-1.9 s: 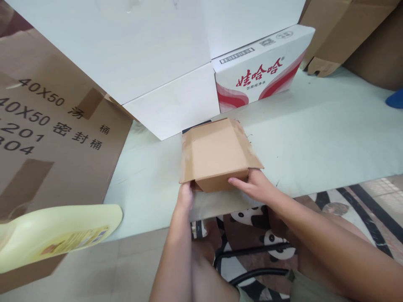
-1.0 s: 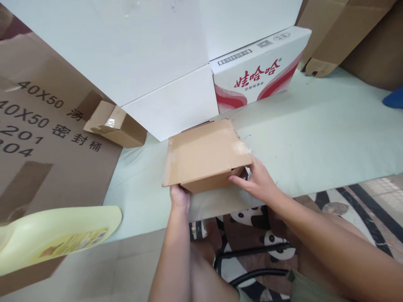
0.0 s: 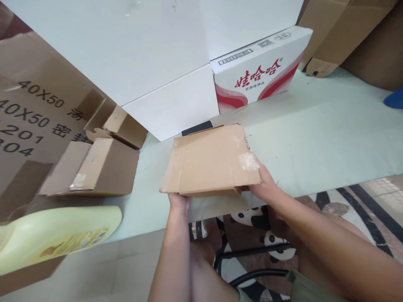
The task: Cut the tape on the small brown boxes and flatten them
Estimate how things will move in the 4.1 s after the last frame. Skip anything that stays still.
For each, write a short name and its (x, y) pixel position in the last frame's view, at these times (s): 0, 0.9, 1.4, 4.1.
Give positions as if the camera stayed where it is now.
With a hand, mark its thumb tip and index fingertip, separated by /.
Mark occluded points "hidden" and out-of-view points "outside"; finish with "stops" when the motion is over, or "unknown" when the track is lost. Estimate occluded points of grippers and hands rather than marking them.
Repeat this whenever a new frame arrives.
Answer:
small brown cardboard box: (210, 160) (215, 164) (215, 164) (215, 190)
right hand: (237, 172)/(236, 159) (246, 168)/(244, 168) (246, 167)/(243, 167) (249, 159)/(245, 160)

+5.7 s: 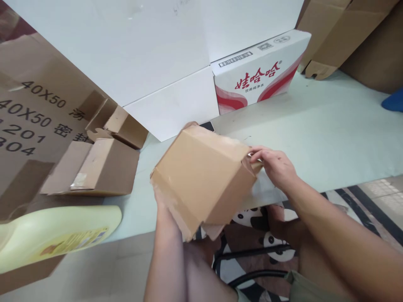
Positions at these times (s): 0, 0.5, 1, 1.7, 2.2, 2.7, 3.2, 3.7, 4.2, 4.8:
small brown cardboard box: (203, 180) (204, 177) (215, 165) (216, 155) (221, 161) (211, 151) (237, 162) outside (179, 152) (179, 152)
right hand: (257, 150)/(250, 165) (240, 176)/(241, 166) (251, 158)/(249, 156) (243, 160)/(242, 156) (246, 161)/(250, 149) (249, 157)/(250, 142) (266, 169)/(268, 180) (389, 85)/(384, 94) (268, 171)/(269, 171) (131, 167)/(113, 165)

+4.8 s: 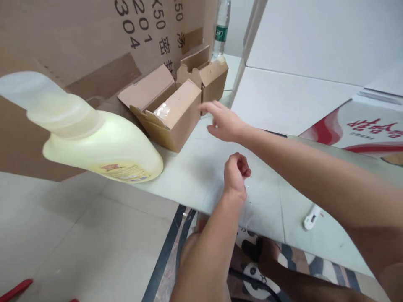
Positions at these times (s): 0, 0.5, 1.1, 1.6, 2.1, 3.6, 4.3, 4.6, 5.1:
small brown box with taped bottom: (167, 111) (167, 111) (194, 114) (299, 188) (299, 188) hidden (242, 143) (240, 145) (243, 146)
white utility knife: (313, 215) (313, 215) (313, 215) (313, 215) (313, 215) (313, 215) (350, 196) (338, 199) (346, 203)
left hand: (239, 154)/(243, 164) (236, 156)/(235, 174) (222, 158)/(225, 173) (239, 146)/(243, 145) (277, 167)/(287, 167) unknown
right hand: (213, 127)/(198, 113) (200, 134)/(182, 125) (214, 128)/(210, 130) (371, 229)/(369, 228) unknown

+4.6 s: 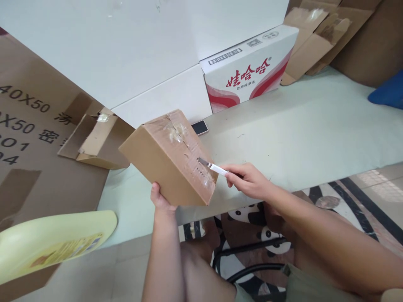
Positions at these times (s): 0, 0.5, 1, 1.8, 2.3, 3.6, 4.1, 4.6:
small brown box with taped bottom: (170, 159) (171, 159) (175, 160) (181, 162) (181, 161) hidden hidden (178, 158)
white utility knife: (218, 169) (221, 170) (222, 169) (224, 167) (225, 168) (225, 191) (226, 180) (263, 162)
left hand: (152, 183)/(162, 170) (155, 183)/(163, 171) (157, 182)/(164, 171) (163, 182)/(169, 172) (165, 182)/(172, 173) unknown
right hand: (225, 175)/(214, 176) (227, 173)/(214, 171) (228, 172)/(215, 170) (231, 170)/(218, 168) (231, 171)/(217, 167) (228, 189)/(222, 183) (228, 181)/(227, 182) (241, 166)/(235, 164)

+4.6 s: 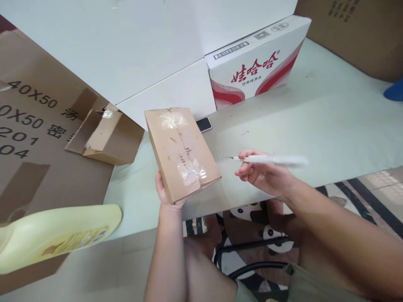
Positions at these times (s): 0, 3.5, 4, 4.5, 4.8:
small brown box with taped bottom: (181, 154) hidden (208, 166) (210, 169) (210, 172)
white utility knife: (269, 159) (262, 172) (267, 164) (264, 167) (266, 168)
right hand: (246, 162)/(240, 161) (237, 194)/(235, 188) (247, 187)/(243, 186) (241, 196)/(241, 191) (241, 196)/(240, 191)

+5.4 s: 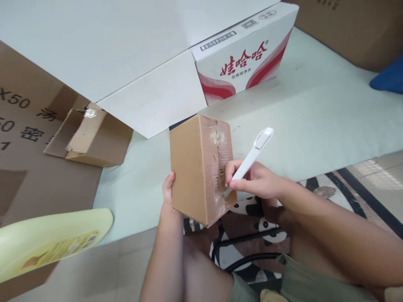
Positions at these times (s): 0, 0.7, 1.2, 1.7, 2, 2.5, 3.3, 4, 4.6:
small brown box with taped bottom: (202, 169) (203, 176) (204, 175) (203, 169) (192, 167) (189, 163) stops
white utility knife: (249, 161) (249, 169) (247, 165) (248, 150) (259, 156) (261, 170) (262, 171) (259, 171) (259, 171)
left hand: (169, 173)/(185, 166) (170, 176)/(186, 171) (171, 176)/(188, 170) (172, 173)/(187, 168) (160, 174)/(177, 166) (158, 175)/(178, 164) unknown
right hand: (225, 191)/(233, 185) (227, 208)/(228, 198) (225, 203)/(229, 194) (227, 177)/(231, 177) (236, 171)/(229, 180) (224, 182)/(220, 176) (226, 178)/(222, 179) stops

